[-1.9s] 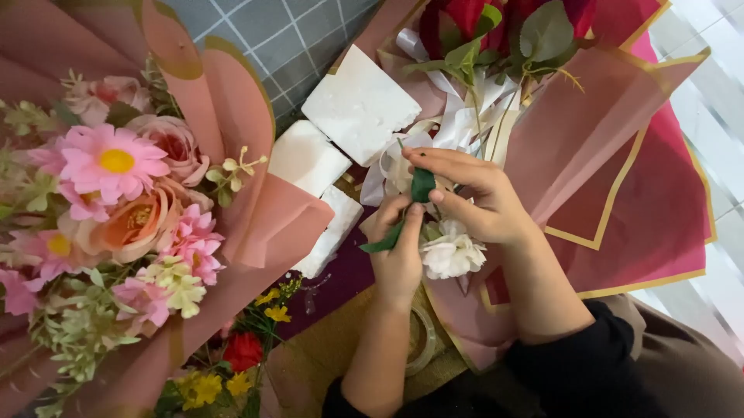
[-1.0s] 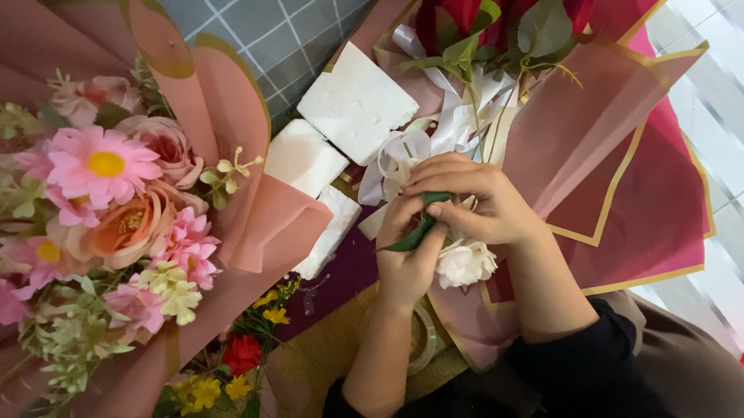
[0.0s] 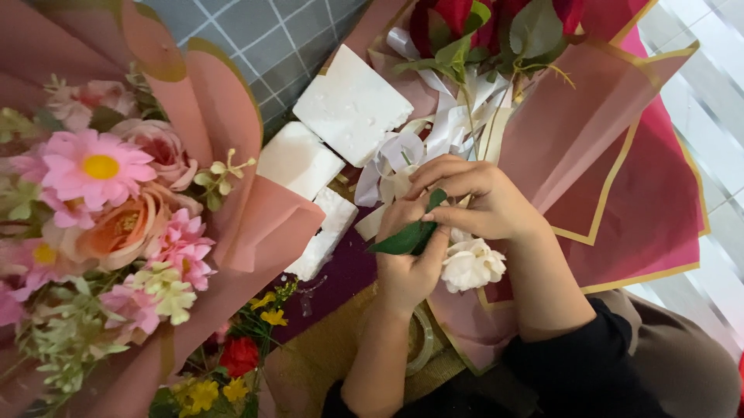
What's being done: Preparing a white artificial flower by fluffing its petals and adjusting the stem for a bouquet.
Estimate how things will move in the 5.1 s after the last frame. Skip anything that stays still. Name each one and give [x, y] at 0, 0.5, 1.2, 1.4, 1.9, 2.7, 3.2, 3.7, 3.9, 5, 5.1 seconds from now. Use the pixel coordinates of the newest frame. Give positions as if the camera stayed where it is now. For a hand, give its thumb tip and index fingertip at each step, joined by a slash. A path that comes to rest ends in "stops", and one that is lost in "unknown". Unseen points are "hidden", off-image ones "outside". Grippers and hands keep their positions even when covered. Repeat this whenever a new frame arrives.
left hand: [440, 214]/[444, 214] [438, 214]/[415, 179] [427, 202]/[429, 201] [421, 203]/[431, 202] [416, 209]/[431, 210] [408, 204]/[424, 203] [407, 197]/[423, 195] [423, 197]/[423, 186] [419, 203]/[421, 185] [421, 204]/[420, 194] [417, 205]/[421, 194]
right hand: [422, 218]/[415, 214] [416, 199]/[416, 201] [420, 199]/[404, 170] [424, 208]/[405, 167] [422, 208]/[394, 194] [404, 209]/[390, 210] [404, 199]/[397, 211] [409, 192]/[403, 213] [411, 196]/[402, 162] [418, 203]/[417, 144] [418, 203]/[419, 139]

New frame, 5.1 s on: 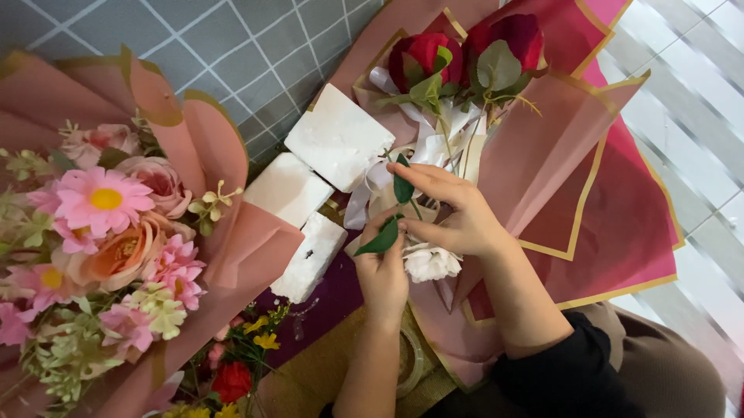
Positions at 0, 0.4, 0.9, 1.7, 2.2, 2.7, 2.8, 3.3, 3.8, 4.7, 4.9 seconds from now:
left hand: [400, 225]/[403, 215] [389, 225]/[401, 226] [387, 222]/[401, 227] [395, 222]/[406, 225] [437, 234]/[417, 218] [410, 225]/[407, 216] [402, 224]/[404, 214] [389, 218]/[396, 221] [398, 198]/[400, 199] [378, 211]/[385, 202] [377, 208]/[384, 205]
right hand: [399, 223]/[395, 165] [401, 227]/[401, 156] [419, 187]/[417, 138] [420, 229]/[397, 209] [422, 191]/[418, 193] [407, 199]/[413, 204] [399, 209]/[405, 215] [401, 209]/[401, 171] [401, 204]/[401, 168] [398, 211]/[391, 170] [405, 208]/[400, 174]

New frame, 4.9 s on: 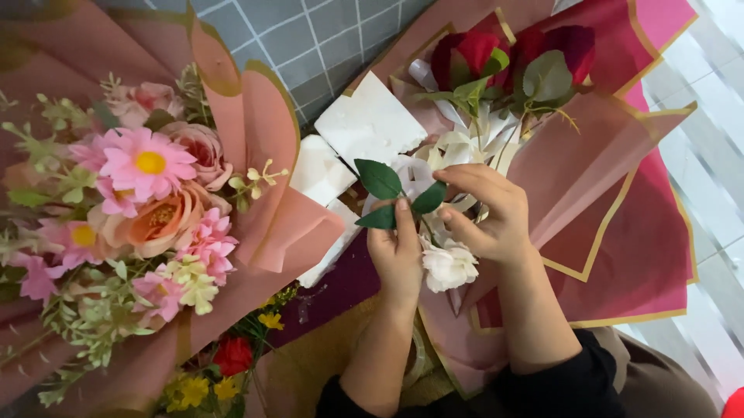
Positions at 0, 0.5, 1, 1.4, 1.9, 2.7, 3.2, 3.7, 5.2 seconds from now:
left hand: [404, 204]/[411, 202] [436, 211]/[421, 196] [434, 215]/[426, 211] [421, 205]/[423, 204] [412, 202]/[416, 197] [411, 201]/[412, 200] [422, 209]/[425, 202] [434, 207]/[446, 208] [454, 229]/[457, 217]
right hand: [438, 208]/[437, 173] [449, 182]/[467, 179] [435, 172]/[452, 160] [436, 178]/[436, 172] [419, 194]/[422, 150] [415, 204]/[408, 179] [433, 203]/[423, 178] [425, 205]/[420, 168] [441, 220]/[423, 204]

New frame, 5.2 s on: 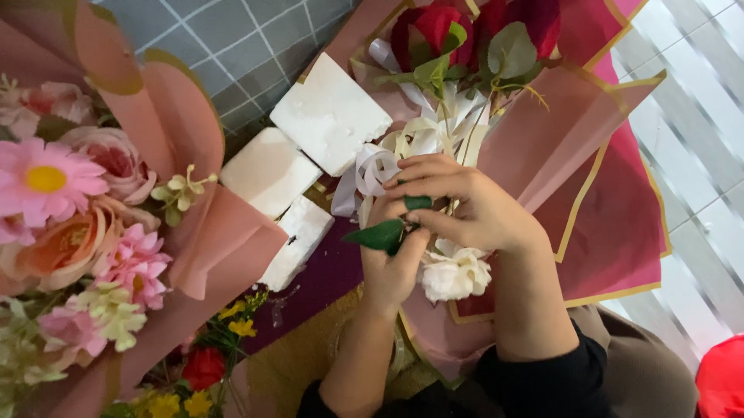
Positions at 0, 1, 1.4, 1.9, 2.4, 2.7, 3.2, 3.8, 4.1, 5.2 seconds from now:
left hand: [422, 222]/[424, 209] [422, 221]/[420, 206] [423, 217]/[418, 197] [403, 218]/[391, 184] [374, 204]/[381, 183] [389, 200]/[390, 182] [395, 204]/[401, 189] [388, 204]/[391, 179] [387, 202]/[387, 179] [397, 203]/[396, 201]
right hand: [406, 215]/[386, 199] [402, 216]/[396, 177] [401, 209]/[399, 190] [379, 205]/[386, 167] [382, 206]/[383, 171] [385, 207]/[384, 168] [396, 183]/[391, 178] [385, 186]/[386, 138] [380, 184]/[373, 171] [393, 182]/[381, 183]

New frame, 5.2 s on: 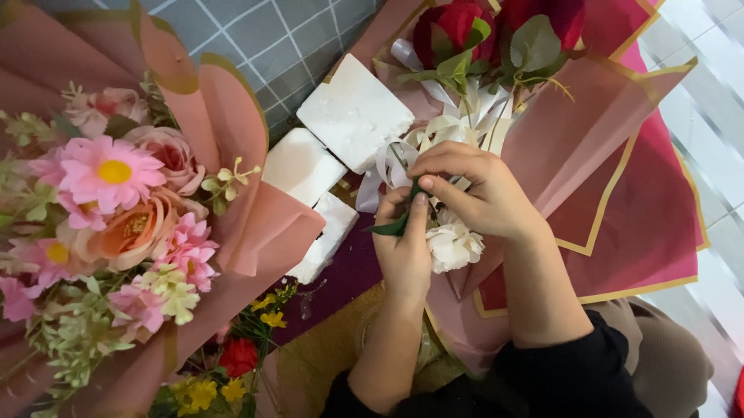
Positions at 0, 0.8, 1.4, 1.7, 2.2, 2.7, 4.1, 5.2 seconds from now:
left hand: [422, 195]/[421, 193] [418, 196]/[420, 190] [414, 195]/[405, 188] [413, 195]/[400, 188] [416, 193]/[400, 189] [417, 195]/[399, 192] [425, 193]/[409, 191] [412, 197]/[399, 194]
right hand: [419, 174]/[407, 175] [418, 183]/[414, 176] [416, 177]/[405, 174] [412, 181]/[411, 170] [410, 183]/[409, 173] [414, 186]/[417, 181] [419, 193]/[419, 178] [424, 186]/[420, 173]

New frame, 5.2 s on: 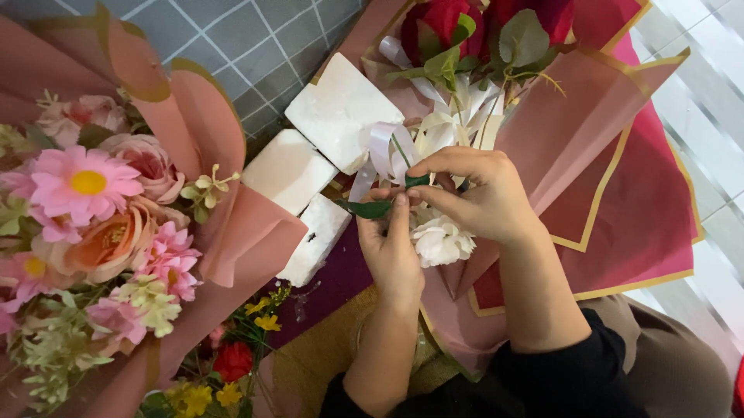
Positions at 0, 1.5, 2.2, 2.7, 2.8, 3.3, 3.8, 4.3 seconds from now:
left hand: [403, 198]/[390, 195] [392, 195]/[383, 195] [398, 195]/[387, 195] [401, 194]/[392, 192] [404, 197]/[400, 191] [428, 199]/[419, 179] [429, 204]/[412, 176] [399, 185]/[397, 167]
right hand: [414, 187]/[409, 174] [401, 192]/[401, 196] [398, 184]/[393, 174] [409, 192]/[406, 153] [412, 190]/[412, 149] [446, 153]/[428, 126] [446, 156]/[433, 119] [424, 173]/[420, 135]

